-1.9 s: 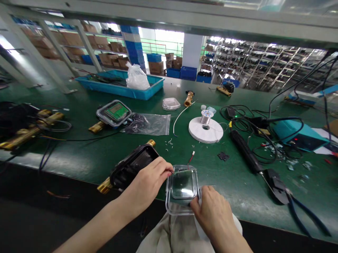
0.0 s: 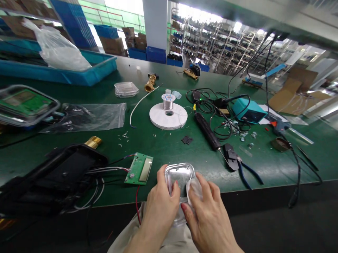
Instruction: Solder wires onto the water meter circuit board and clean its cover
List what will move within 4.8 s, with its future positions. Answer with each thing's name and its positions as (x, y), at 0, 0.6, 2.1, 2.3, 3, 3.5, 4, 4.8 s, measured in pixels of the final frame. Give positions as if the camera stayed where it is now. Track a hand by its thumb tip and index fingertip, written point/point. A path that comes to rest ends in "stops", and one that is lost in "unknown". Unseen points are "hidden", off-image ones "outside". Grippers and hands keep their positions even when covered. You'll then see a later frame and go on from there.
white cleaning cloth: (192, 191) (192, 193) (189, 182) (195, 204) (212, 228) (200, 200) (192, 199) (197, 206)
clear plastic meter cover: (180, 188) (181, 190) (181, 189) (183, 192) (200, 211) (187, 190) (184, 191) (190, 191)
left hand: (173, 181)/(167, 168) (172, 180)/(168, 168) (173, 181)/(169, 168) (173, 182)/(170, 168) (187, 193)/(187, 173) (178, 180)/(175, 165) (177, 181)/(175, 166) (182, 184)/(180, 167)
right hand: (187, 204)/(187, 187) (186, 201)/(185, 186) (186, 192)/(187, 178) (193, 215)/(192, 196) (216, 212)/(208, 226) (196, 220)/(196, 195) (189, 214)/(186, 191) (197, 216)/(190, 208)

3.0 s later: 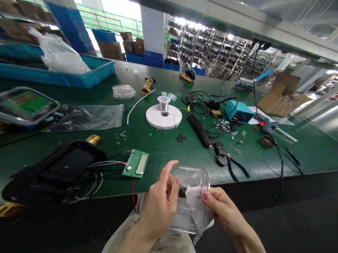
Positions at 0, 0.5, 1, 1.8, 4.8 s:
white cleaning cloth: (198, 207) (189, 187) (183, 188) (187, 194) hidden
clear plastic meter cover: (189, 197) (179, 182) (176, 182) (181, 182) hidden
left hand: (177, 180)/(177, 163) (170, 171)/(168, 159) (170, 172)/(168, 160) (173, 174)/(172, 160) unknown
right hand: (201, 194)/(194, 207) (185, 204)/(185, 183) (179, 200)/(177, 181) (186, 202)/(180, 196) unknown

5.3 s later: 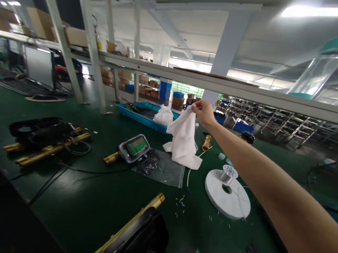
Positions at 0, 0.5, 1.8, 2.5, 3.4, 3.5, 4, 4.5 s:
white cleaning cloth: (183, 139) (179, 148) (181, 150) stops
green circuit board with display and wires: outside outside outside (196, 249) outside outside outside outside
right hand: (193, 107)/(192, 105) (194, 163)/(196, 155) outside outside outside outside outside outside

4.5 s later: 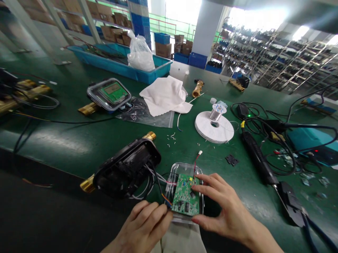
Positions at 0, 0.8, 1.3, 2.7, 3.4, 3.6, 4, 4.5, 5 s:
green circuit board with display and wires: (186, 195) (186, 188) (187, 185) (187, 179) stops
black electric screwdriver: (259, 157) (259, 157) (259, 157) (259, 157) (259, 157) (259, 157) (259, 157) (251, 146) (266, 148)
left hand: (161, 228)/(173, 217) (169, 206)/(176, 199) (168, 211)/(176, 204) (171, 201)/(182, 190) (178, 194)/(187, 182) (175, 193)/(185, 182) (177, 193)/(186, 182) (171, 193)/(188, 183) (182, 193)/(190, 183)
right hand: (195, 221)/(191, 189) (194, 211)/(191, 184) (197, 205)/(193, 180) (192, 190)/(187, 172) (190, 187)/(187, 170) (189, 185)/(186, 170) (190, 184)/(185, 169) (253, 158)/(256, 151) (274, 152)/(267, 152)

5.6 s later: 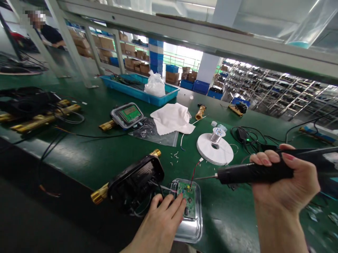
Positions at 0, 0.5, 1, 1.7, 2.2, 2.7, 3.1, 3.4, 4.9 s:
black electric screwdriver: (280, 169) (219, 141) (239, 147) (268, 208) (265, 207) (266, 198) (253, 174) (248, 170) (213, 141)
left hand: (178, 214)/(189, 203) (181, 217)/(187, 202) (183, 216)/(187, 202) (190, 218)/(188, 204) (187, 215)/(188, 203) (188, 218)/(188, 204) (187, 216)/(187, 204) stops
right hand: (285, 158)/(283, 150) (206, 137)/(213, 132) (224, 141)/(231, 134) (279, 204)/(277, 186) (273, 199)/(270, 182) (271, 191)/(275, 175) (236, 168)/(244, 156) (227, 165)/(234, 154) (188, 143)/(194, 138)

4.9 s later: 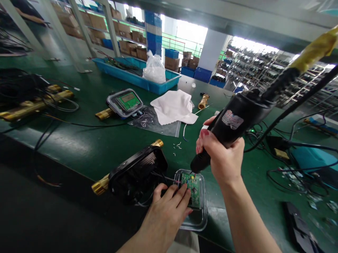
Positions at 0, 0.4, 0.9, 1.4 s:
black electric screwdriver: (228, 130) (223, 130) (252, 133) (221, 130)
right hand: (199, 132)/(205, 126) (196, 135)/(200, 128) (219, 131)/(225, 122) (204, 124)/(213, 119)

